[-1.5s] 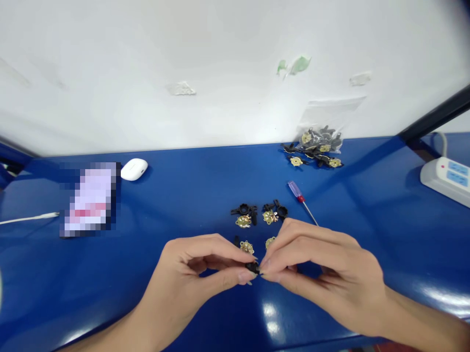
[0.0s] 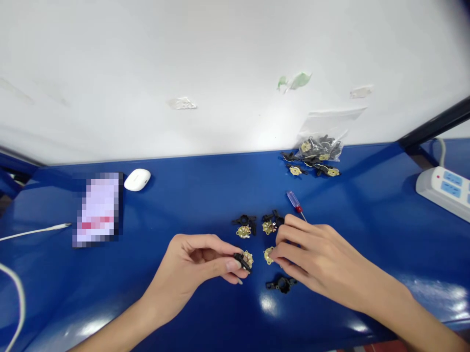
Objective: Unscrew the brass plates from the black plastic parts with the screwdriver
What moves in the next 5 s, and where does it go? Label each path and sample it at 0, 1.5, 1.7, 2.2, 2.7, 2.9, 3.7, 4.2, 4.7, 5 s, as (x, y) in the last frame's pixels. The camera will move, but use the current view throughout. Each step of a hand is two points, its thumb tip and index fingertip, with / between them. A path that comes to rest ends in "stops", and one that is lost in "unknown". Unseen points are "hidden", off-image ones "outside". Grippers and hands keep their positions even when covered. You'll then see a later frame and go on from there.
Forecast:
right hand: (278, 254)/(276, 262) (288, 258)/(274, 264) (282, 254)/(274, 260) (280, 260)/(268, 262) (281, 257)/(277, 262) (281, 246)/(282, 256) (278, 260)/(279, 264) (286, 259)/(281, 265) (286, 242)/(284, 246) (277, 265)/(272, 272)

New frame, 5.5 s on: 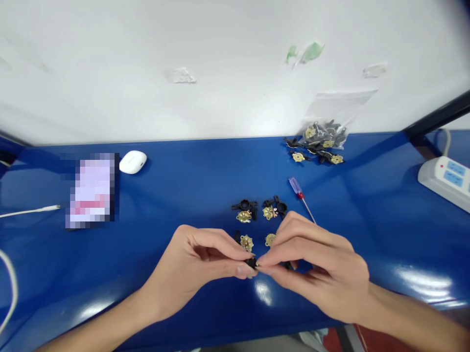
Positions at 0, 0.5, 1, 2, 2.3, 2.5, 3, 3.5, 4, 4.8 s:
small black plastic insert: (250, 263) (251, 264) (254, 273) (278, 290) (299, 293) (286, 284) (283, 265) (287, 209) (282, 213) (285, 244)
black plastic housing with tabs: (286, 265) (286, 265) (286, 265) (286, 265) (286, 265) (286, 265) (286, 265) (286, 265) (290, 274) (280, 249)
left hand: (256, 270)/(252, 259) (257, 277)/(252, 262) (258, 284)/(255, 271) (271, 285)/(268, 217) (287, 286)/(248, 225) (287, 282)/(249, 224) (282, 265)/(254, 221) (280, 270)/(279, 259) (284, 279)/(290, 266) (284, 256)/(265, 225)
right hand: (265, 264)/(261, 267) (265, 267)/(259, 270) (260, 282)/(257, 267) (286, 292)/(265, 282) (311, 302)/(293, 294) (298, 289)/(280, 276) (294, 273)/(279, 264) (295, 220)/(287, 213) (287, 221)/(281, 218) (293, 251)/(286, 244)

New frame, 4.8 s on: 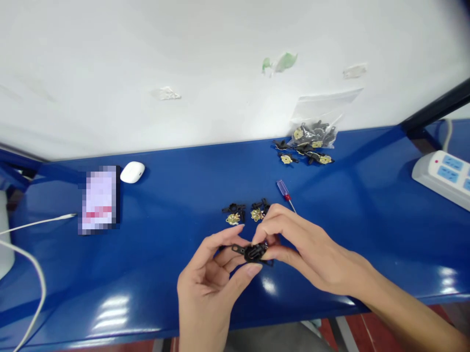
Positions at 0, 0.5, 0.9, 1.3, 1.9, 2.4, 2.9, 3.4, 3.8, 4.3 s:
black plastic housing with tabs: (253, 253) (248, 247) (249, 244) (249, 243) (247, 245) (249, 245) (248, 242) (240, 250) (244, 256) (244, 247)
left hand: (257, 259)/(241, 232) (253, 250)/(238, 229) (255, 250)/(237, 225) (256, 248)/(238, 225) (258, 250)/(239, 226) (247, 238)/(240, 220) (245, 240)/(236, 217) (243, 250)/(232, 230) (249, 257)/(240, 239) (252, 253)/(243, 232)
right hand: (264, 255)/(258, 249) (262, 253)/(251, 244) (268, 253)/(257, 245) (269, 247)/(256, 248) (270, 246)/(255, 251) (266, 243)/(248, 240) (276, 235)/(258, 218) (267, 232)/(262, 233) (270, 238)/(267, 239) (270, 234)/(271, 240)

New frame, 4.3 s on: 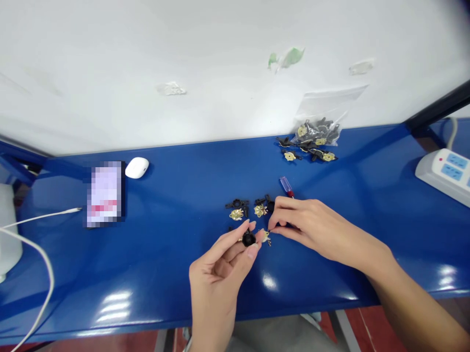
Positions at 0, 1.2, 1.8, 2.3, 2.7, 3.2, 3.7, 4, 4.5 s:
black plastic housing with tabs: (249, 239) (256, 231) (254, 233) (257, 233) (255, 232) (258, 232) (260, 234) (261, 234) (253, 240)
left hand: (257, 245)/(248, 225) (265, 238)/(256, 219) (259, 236)/(253, 221) (266, 242)/(259, 220) (262, 239)/(258, 221) (265, 240)/(257, 220) (268, 239)/(260, 221) (267, 241)/(261, 220) (260, 249)/(254, 226)
right hand: (273, 228)/(274, 235) (273, 227)/(259, 220) (266, 235)/(257, 228) (263, 231)/(262, 234) (260, 232)/(261, 232) (259, 229)/(261, 226) (260, 227)/(262, 226) (260, 229)/(263, 226) (271, 221)/(272, 223)

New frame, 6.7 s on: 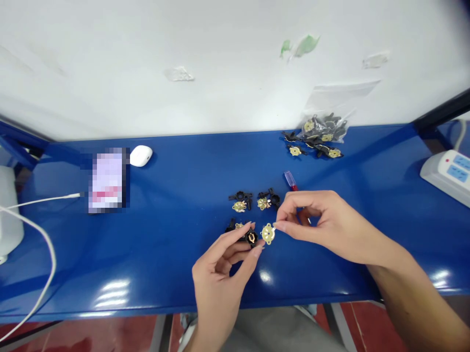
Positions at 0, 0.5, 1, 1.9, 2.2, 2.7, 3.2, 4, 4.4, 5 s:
black plastic housing with tabs: (251, 238) (263, 238) (263, 240) (261, 239) (262, 241) (261, 239) (256, 243) (256, 244) (254, 239) (267, 228)
round brass plate: (268, 233) (264, 239) (264, 241) (261, 239) (262, 241) (262, 240) (257, 245) (257, 248) (255, 243) (268, 231)
screwdriver with purple and red handle: (294, 187) (294, 187) (294, 187) (294, 187) (294, 187) (294, 187) (294, 187) (325, 228) (311, 226) (333, 238)
left hand: (260, 247)/(251, 226) (265, 247)/(263, 228) (263, 247)/(263, 229) (265, 243)/(260, 226) (264, 243)/(261, 227) (264, 243)/(259, 225) (258, 249)/(253, 232) (256, 253)/(255, 242) (255, 247)/(256, 238) (271, 233)/(270, 224)
right hand: (274, 227)/(282, 231) (272, 234)/(278, 239) (271, 236)/(279, 240) (265, 236)/(273, 238) (264, 235)/(274, 241) (264, 236)/(276, 242) (294, 178)/(304, 191) (330, 222)/(323, 222) (317, 223)/(310, 220) (346, 234)/(335, 232)

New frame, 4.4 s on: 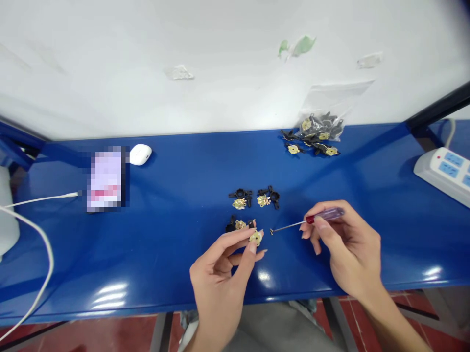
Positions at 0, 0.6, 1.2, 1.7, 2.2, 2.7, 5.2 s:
black plastic housing with tabs: (255, 235) (267, 223) (268, 225) (266, 225) (264, 225) (266, 226) (266, 232)
round brass plate: (256, 238) (268, 226) (269, 228) (267, 229) (265, 229) (269, 231) (270, 238)
screwdriver with purple and red handle: (310, 220) (332, 228) (334, 246) (336, 257) (332, 268) (330, 271) hidden
left hand: (256, 242)/(256, 233) (271, 228)/(270, 219) (273, 229)/(272, 222) (270, 229)/(269, 221) (269, 229)/(269, 223) (270, 234)/(272, 227) (269, 243)/(265, 221)
right hand: (316, 218)/(309, 215) (344, 227)/(333, 224) (344, 252)/(337, 249) (338, 262)/(335, 253) (325, 274)/(322, 265) (319, 273)/(316, 264) unknown

